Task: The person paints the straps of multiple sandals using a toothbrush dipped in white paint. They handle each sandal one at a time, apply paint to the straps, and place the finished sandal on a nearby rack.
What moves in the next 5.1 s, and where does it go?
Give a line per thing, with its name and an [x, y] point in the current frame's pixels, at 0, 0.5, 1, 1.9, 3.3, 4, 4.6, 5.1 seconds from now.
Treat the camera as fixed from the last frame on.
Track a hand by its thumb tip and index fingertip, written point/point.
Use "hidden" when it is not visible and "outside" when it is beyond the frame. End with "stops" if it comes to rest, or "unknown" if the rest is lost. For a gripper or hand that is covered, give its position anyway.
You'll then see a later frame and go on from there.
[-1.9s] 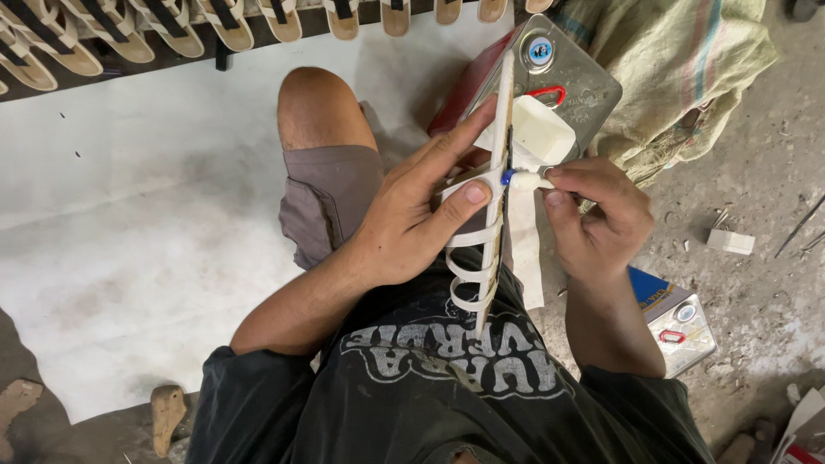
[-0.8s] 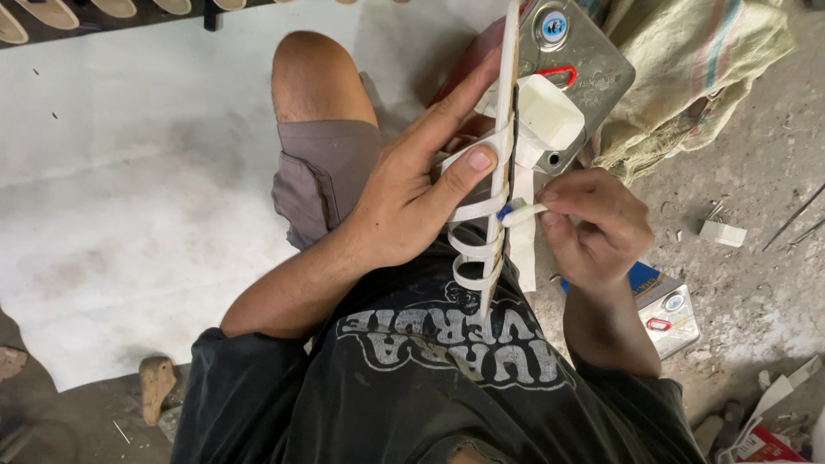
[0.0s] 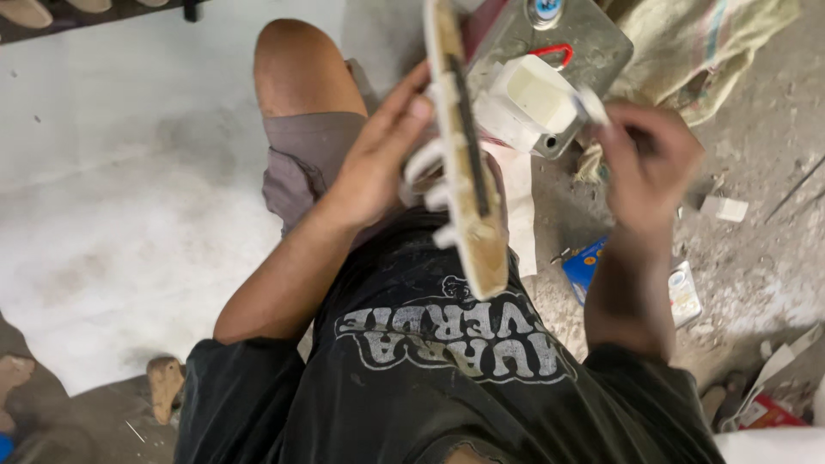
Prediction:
blue and white toothbrush: [603, 119] [574, 126] [513, 211] [512, 217] [681, 71] [616, 112] [646, 32] [657, 11]
white strappy sandal with tan sole: [462, 148] [451, 153] [460, 151] [457, 153] [563, 160] outside outside outside
left hand: [424, 109]/[446, 63] [396, 154]/[436, 116] [452, 219]/[430, 93] [454, 221]/[427, 91] [465, 187]/[486, 100] outside outside [430, 158]/[429, 126]
right hand: [599, 132]/[598, 121] [563, 128]/[563, 122] [517, 215]/[515, 204] [515, 215]/[515, 206] [635, 105]/[624, 102] [575, 112]/[596, 113] [603, 24]/[619, 16] outside

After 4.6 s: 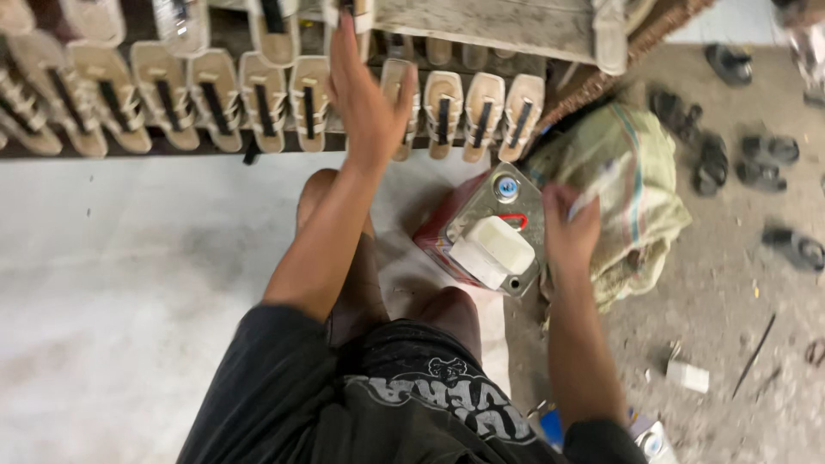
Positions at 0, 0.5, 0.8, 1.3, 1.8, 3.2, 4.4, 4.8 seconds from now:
blue and white toothbrush: [580, 204] [584, 192] [586, 185] [511, 257] [539, 252] [485, 319] [491, 321] [503, 272]
white strappy sandal with tan sole: [348, 15] outside outside hidden hidden hidden hidden hidden
white strappy sandal with tan sole: [614, 26] [658, 9] [538, 87] [428, 251] [447, 254] [467, 261] [466, 274] [496, 288]
left hand: [409, 71]/[347, 34] [425, 282]/[425, 257] [424, 217]/[410, 170] [392, 252]/[401, 207] [429, 292]/[400, 234] [456, 328]/[445, 297] [464, 345]/[448, 263] [466, 310]/[462, 239]
right hand: [550, 197]/[561, 192] [643, 39]/[654, 33] [563, 180]/[584, 180] [510, 264]/[516, 262] [540, 259]/[534, 250] [486, 321]/[489, 312] [491, 322]/[496, 316] [504, 279]/[510, 268]

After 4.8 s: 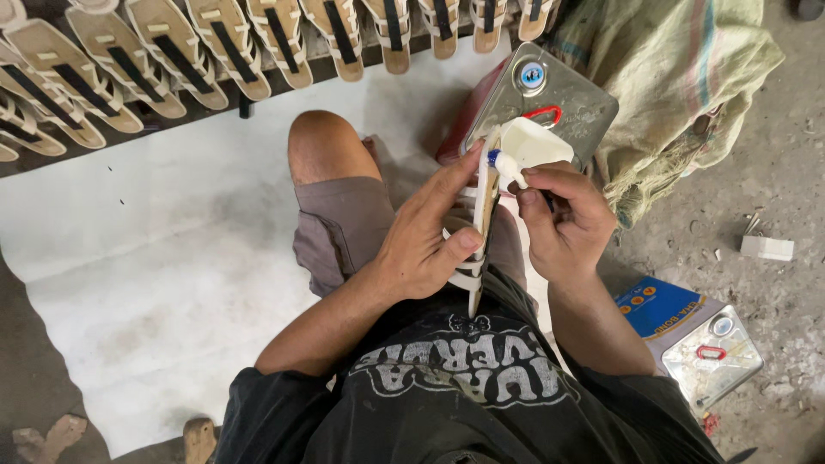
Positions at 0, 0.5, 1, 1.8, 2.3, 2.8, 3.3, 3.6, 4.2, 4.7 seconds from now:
blue and white toothbrush: [526, 184] [542, 181] [545, 187] [521, 207] [524, 212] [531, 214] [543, 158] [567, 185] [573, 163] [510, 206]
white strappy sandal with tan sole: [481, 222] [481, 234] [477, 234] [462, 238] [459, 234] [462, 235] [469, 243] [458, 255] [435, 218] [465, 237]
left hand: [481, 237]/[470, 152] [477, 239]/[478, 152] [471, 232]/[472, 150] [443, 197]/[463, 130] [433, 186]/[454, 127] [437, 188]/[461, 126] [433, 203]/[481, 156] [422, 234]/[456, 178] [416, 208]/[421, 160] [463, 255]/[444, 159]
right hand: [527, 192]/[534, 178] [548, 184]/[548, 173] [547, 184]/[553, 176] [524, 205]/[531, 198] [526, 213]/[531, 203] [541, 214]/[543, 203] [546, 174]/[545, 164] [566, 186]/[566, 176] [565, 170]/[566, 163] [510, 209]/[511, 201]

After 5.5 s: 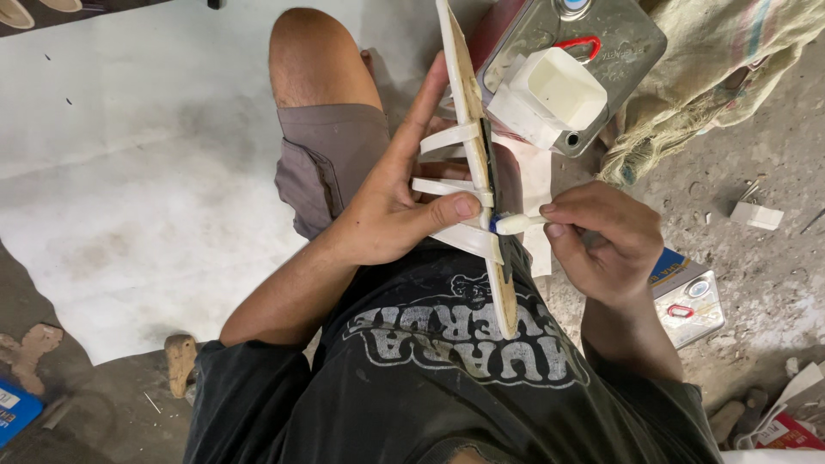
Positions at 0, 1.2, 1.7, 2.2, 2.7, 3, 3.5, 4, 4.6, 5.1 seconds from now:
blue and white toothbrush: [544, 219] [605, 138] [599, 98] [540, 198] [541, 216] [545, 214] [543, 221] [571, 258] [601, 136] [599, 109]
white strappy sandal with tan sole: [477, 170] [468, 232] [444, 148] [476, 137] [461, 131] [463, 135] [466, 132] [462, 118] [516, 120] [471, 115]
left hand: [479, 207]/[432, 75] [439, 266]/[469, 136] [437, 214]/[406, 79] [482, 225]/[437, 75] [475, 204]/[403, 59] [478, 214]/[414, 68] [475, 196]/[407, 56] [460, 168]/[398, 48] [512, 158]/[509, 87] [477, 146]/[451, 78]
right hand: [549, 214]/[552, 207] [589, 127]/[587, 121] [597, 110]/[595, 102] [542, 202]/[544, 188] [543, 214]/[547, 210] [549, 217]/[553, 207] [548, 219]/[554, 213] [560, 262]/[567, 237] [578, 153]/[600, 134] [598, 113]/[597, 100]

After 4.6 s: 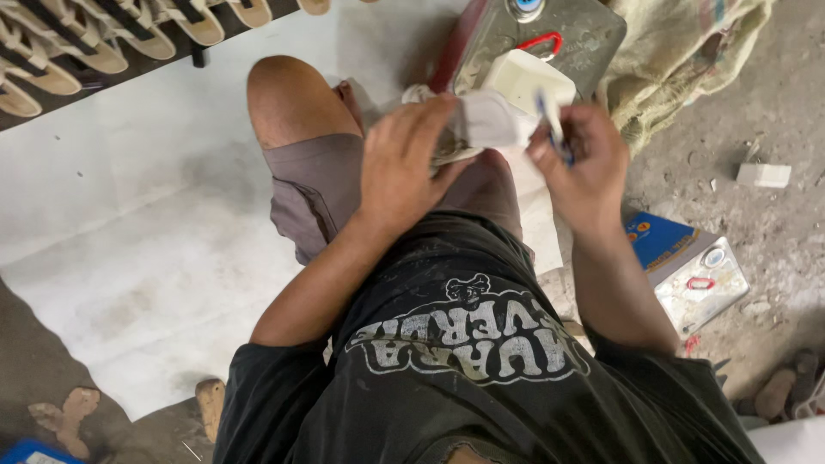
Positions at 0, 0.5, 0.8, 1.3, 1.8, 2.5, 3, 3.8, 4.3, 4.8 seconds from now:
blue and white toothbrush: [553, 125] [558, 96] [568, 140] [502, 190] [498, 209] [522, 135] [523, 146] [524, 163] [521, 178] [520, 188]
white strappy sandal with tan sole: [467, 124] [423, 127] [420, 113] [452, 127] [440, 129] [475, 180] [456, 192] [452, 191] [448, 183] [443, 174]
left hand: [472, 160]/[451, 95] [435, 154]/[397, 96] [429, 164]/[407, 144] [450, 196]/[441, 187] [445, 182]/[432, 160] [466, 216]/[459, 126] [451, 205]/[428, 103] [438, 188]/[416, 91] [436, 179]/[413, 81] [430, 167]/[405, 73]
right hand: [534, 145]/[552, 123] [558, 100]/[555, 88] [569, 147]/[562, 133] [505, 194]/[505, 180] [499, 215]/[503, 205] [525, 146]/[530, 127] [520, 150]/[527, 136] [532, 161]/[533, 157] [525, 171]/[529, 168] [528, 184]/[531, 178]

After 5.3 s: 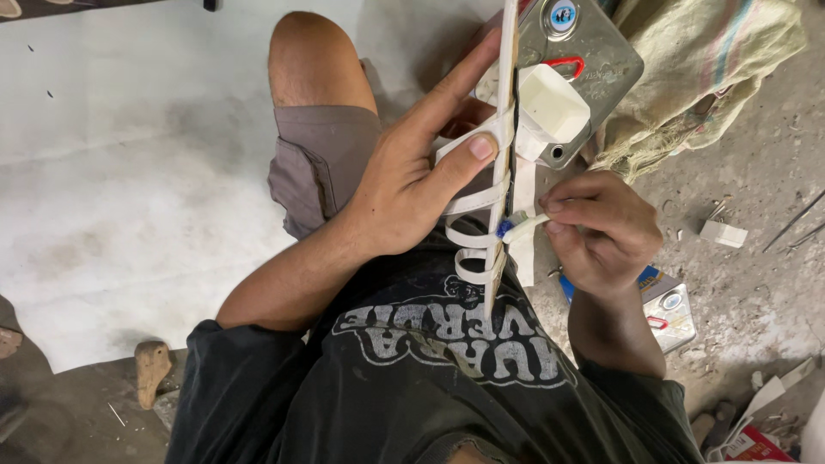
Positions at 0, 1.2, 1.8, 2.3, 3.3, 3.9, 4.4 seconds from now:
blue and white toothbrush: [544, 218] [548, 224] [542, 230] [541, 174] [722, 101] [710, 88] [571, 159]
white strappy sandal with tan sole: [499, 157] [485, 158] [483, 160] [491, 168] [572, 121] [576, 89] outside
left hand: [491, 144]/[480, 54] [472, 135]/[467, 52] [470, 128]/[455, 48] [468, 130]/[474, 69] [487, 242]/[489, 188] [504, 141]/[511, 32] outside
right hand: [545, 216]/[555, 206] [560, 220]/[562, 218] [549, 224]/[556, 219] [545, 176]/[548, 166] [638, 127]/[680, 87] [639, 95]/[671, 98] [533, 153]/[551, 157]

